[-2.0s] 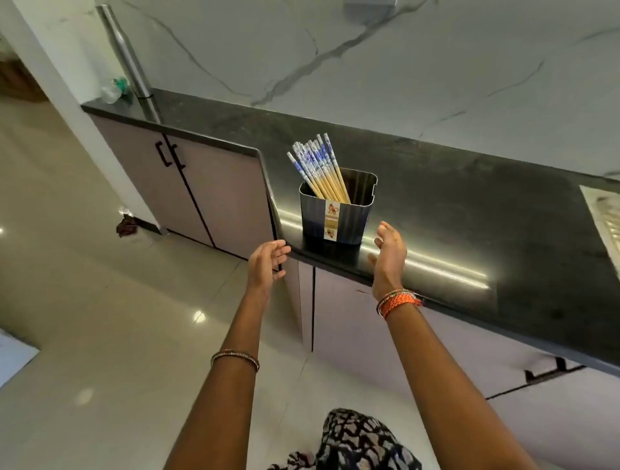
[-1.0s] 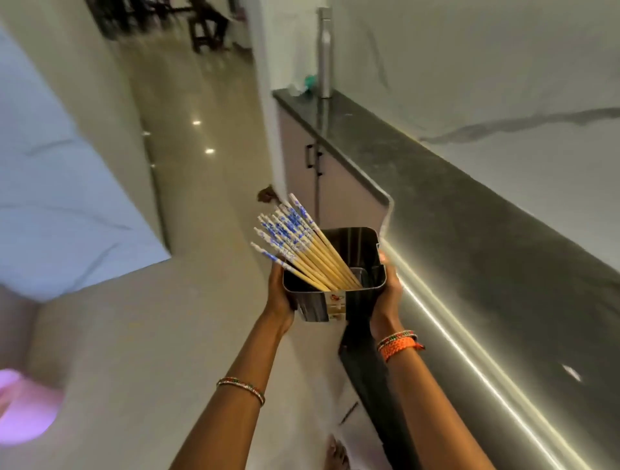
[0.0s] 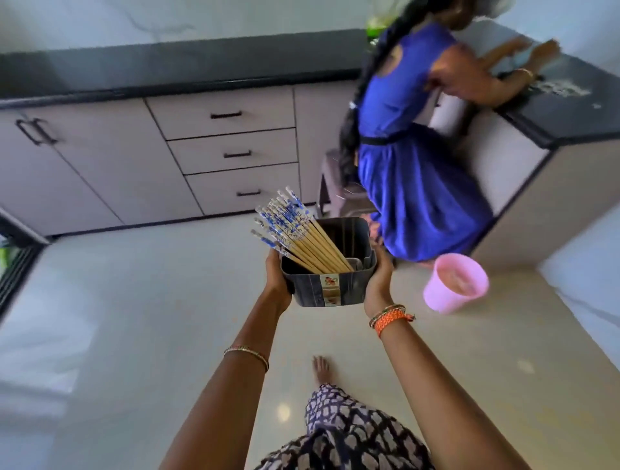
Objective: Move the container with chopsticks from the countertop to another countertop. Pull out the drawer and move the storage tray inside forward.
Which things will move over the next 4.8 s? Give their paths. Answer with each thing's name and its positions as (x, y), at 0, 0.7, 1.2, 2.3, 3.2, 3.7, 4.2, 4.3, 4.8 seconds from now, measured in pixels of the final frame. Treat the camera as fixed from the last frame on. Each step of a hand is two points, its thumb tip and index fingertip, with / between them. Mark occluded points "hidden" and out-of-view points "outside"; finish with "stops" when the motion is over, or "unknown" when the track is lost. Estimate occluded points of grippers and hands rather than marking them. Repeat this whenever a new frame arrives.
dark ribbed container: (327, 264) (283, 120) (242, 76) (228, 52) stops
kitchen drawer: (223, 113) (223, 113) (223, 113) (223, 113) (229, 112) (221, 108) (218, 116) (215, 118) (210, 133)
left hand: (279, 240)/(306, 248) (248, 105)/(268, 106) (211, 55)/(224, 58) (199, 39)/(212, 44) (210, 93)/(211, 93) (215, 109)/(214, 110) (210, 127)/(211, 129) (209, 133)/(210, 135) (205, 153)/(206, 155)
right hand: (368, 242)/(359, 237) (309, 99)/(299, 97) (259, 50)/(255, 61) (240, 28)/(236, 32) (229, 121)/(229, 123) (218, 97)/(216, 100) (217, 124)/(219, 126) (215, 129)/(218, 132) (210, 152)/(214, 154)

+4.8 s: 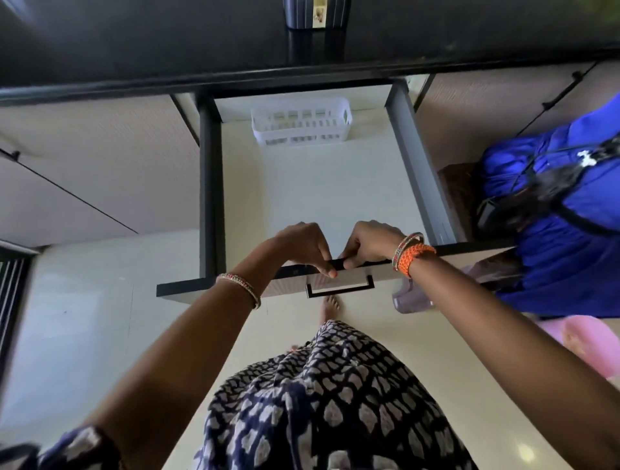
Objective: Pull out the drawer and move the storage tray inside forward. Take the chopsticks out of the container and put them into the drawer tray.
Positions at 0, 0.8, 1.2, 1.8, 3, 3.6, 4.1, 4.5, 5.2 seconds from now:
white slotted plastic tray: (301, 121) (303, 105) (312, 143) (316, 193) hidden (315, 204) stops
pair of blue-patterned wooden chopsticks: hidden hidden hidden hidden outside outside outside (338, 149) (316, 198)
left hand: (337, 275)/(331, 265) (273, 132)/(280, 130) (284, 165)/(287, 168) (282, 217)/(290, 217) outside outside outside (257, 184)/(251, 185) (262, 215)/(267, 218)
right hand: (343, 267)/(340, 257) (333, 123)/(323, 130) (346, 162)/(336, 167) (355, 210)/(343, 211) outside outside outside (332, 141)/(334, 137) (313, 192)/(314, 193)

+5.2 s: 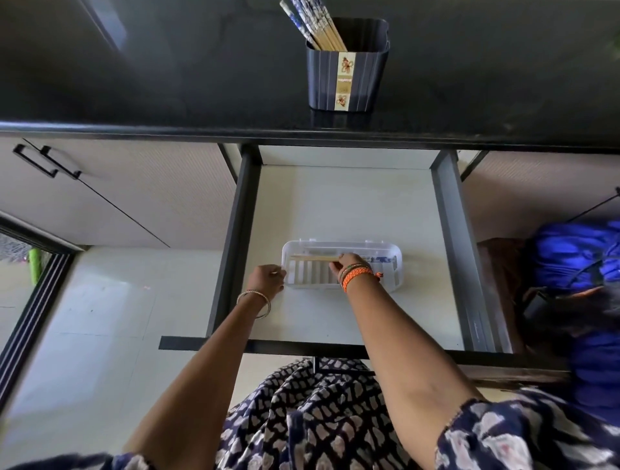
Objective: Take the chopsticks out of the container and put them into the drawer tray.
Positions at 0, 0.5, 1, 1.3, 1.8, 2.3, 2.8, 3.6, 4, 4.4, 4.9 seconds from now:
pair of blue-patterned wooden chopsticks: hidden hidden hidden hidden (337, 30) outside (363, 230) (345, 264) stops
left hand: (282, 273)/(287, 276) (282, 272)/(282, 268) (302, 103)/(302, 75) (326, 49)/(326, 28) (308, 53)/(322, 36) (302, 59)/outside (279, 242)/(282, 222) (279, 272)/(281, 255) (280, 272)/(280, 256) (277, 261)/(274, 246) (305, 60)/(310, 49)
right hand: (338, 259)/(339, 256) (343, 263)/(340, 258) (375, 60)/(366, 49) (354, 18)/(352, 28) (339, 30)/(340, 37) outside (371, 225)/(375, 215) (361, 259)/(356, 262) (348, 257)/(344, 256) (351, 253)/(348, 256) (389, 28)/(379, 16)

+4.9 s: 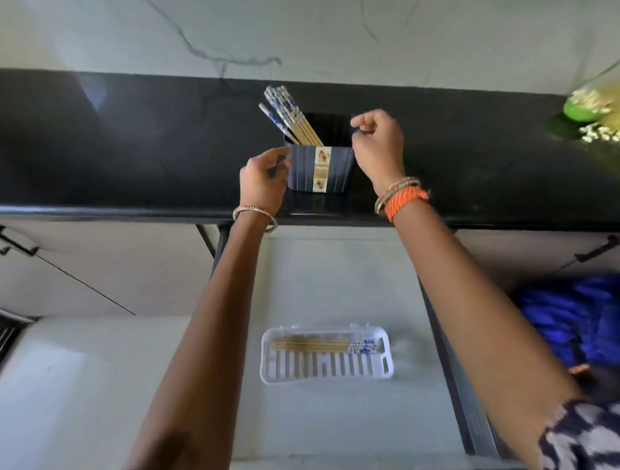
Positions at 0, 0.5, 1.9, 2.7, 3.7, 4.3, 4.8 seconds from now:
pair of blue-patterned wooden chopsticks: hidden (306, 113) (352, 357) (325, 370) stops
left hand: (285, 162)/(289, 151) (287, 151)/(287, 143) (274, 339)/(265, 315) (262, 364)/(266, 350) (261, 363)/(262, 346) (262, 362)/(264, 348) (260, 233)/(264, 213)
right hand: (364, 137)/(353, 126) (311, 136)/(314, 140) (351, 341)/(355, 336) (334, 351)/(331, 350) (343, 355)/(339, 345) (354, 351)/(346, 346) (341, 213)/(330, 216)

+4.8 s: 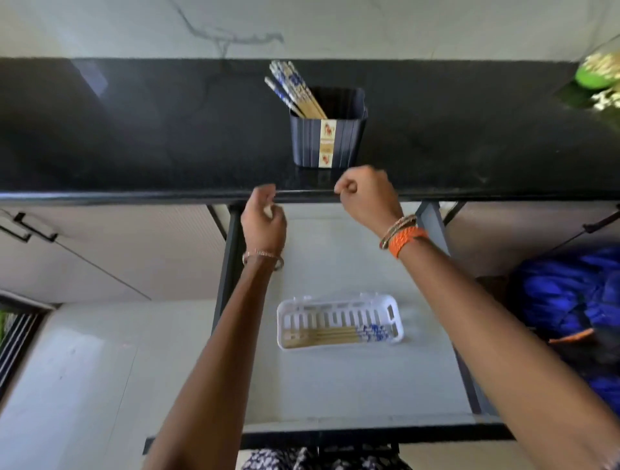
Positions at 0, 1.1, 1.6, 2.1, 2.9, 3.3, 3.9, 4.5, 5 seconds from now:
pair of blue-patterned wooden chopsticks: hidden (338, 53) (401, 224) (342, 324) (336, 327) (335, 327) hidden hidden hidden
pair of blue-patterned wooden chopsticks: hidden hidden hidden hidden hidden hidden (309, 96) (311, 90) (419, 41)
left hand: (272, 210)/(275, 190) (296, 123)/(300, 117) (276, 272)/(279, 254) (276, 331)/(278, 321) (276, 338)/(279, 326) (271, 288)/(272, 273) (299, 136)/(291, 108) (300, 144)/(293, 115) (298, 148)/(299, 112)
right hand: (350, 188)/(339, 192) (331, 67)/(327, 67) (387, 211)/(402, 204) (348, 321)/(345, 317) (337, 330)/(324, 314) (341, 272)/(329, 271) (326, 115)/(324, 123) (317, 120)/(319, 125) (393, 52)/(391, 50)

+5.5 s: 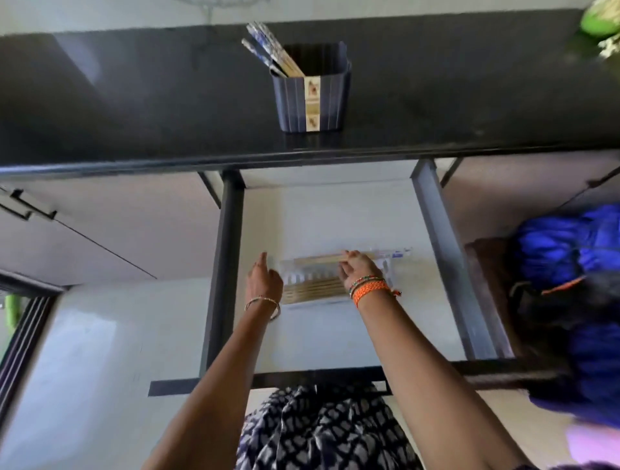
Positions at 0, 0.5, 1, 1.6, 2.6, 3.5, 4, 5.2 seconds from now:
pair of blue-patterned wooden chopsticks: (351, 257) (329, 272) (330, 275) (327, 268) hidden hidden hidden hidden
pair of blue-patterned wooden chopsticks: hidden hidden hidden hidden (279, 54) (353, 183) (343, 247) (332, 272)
left hand: (270, 271)/(265, 250) (276, 279)/(275, 269) (277, 284)/(273, 272) (269, 118)/(272, 98) (265, 95)/(269, 73) (294, 201)/(311, 190) (293, 258)/(302, 268) (277, 291)/(273, 280)
right hand: (345, 260)/(347, 254) (324, 274)/(322, 269) (337, 276)/(322, 269) (332, 75)/(320, 82) (292, 66)/(293, 73) (344, 184)/(347, 180) (339, 265)/(328, 240) (346, 268)/(328, 266)

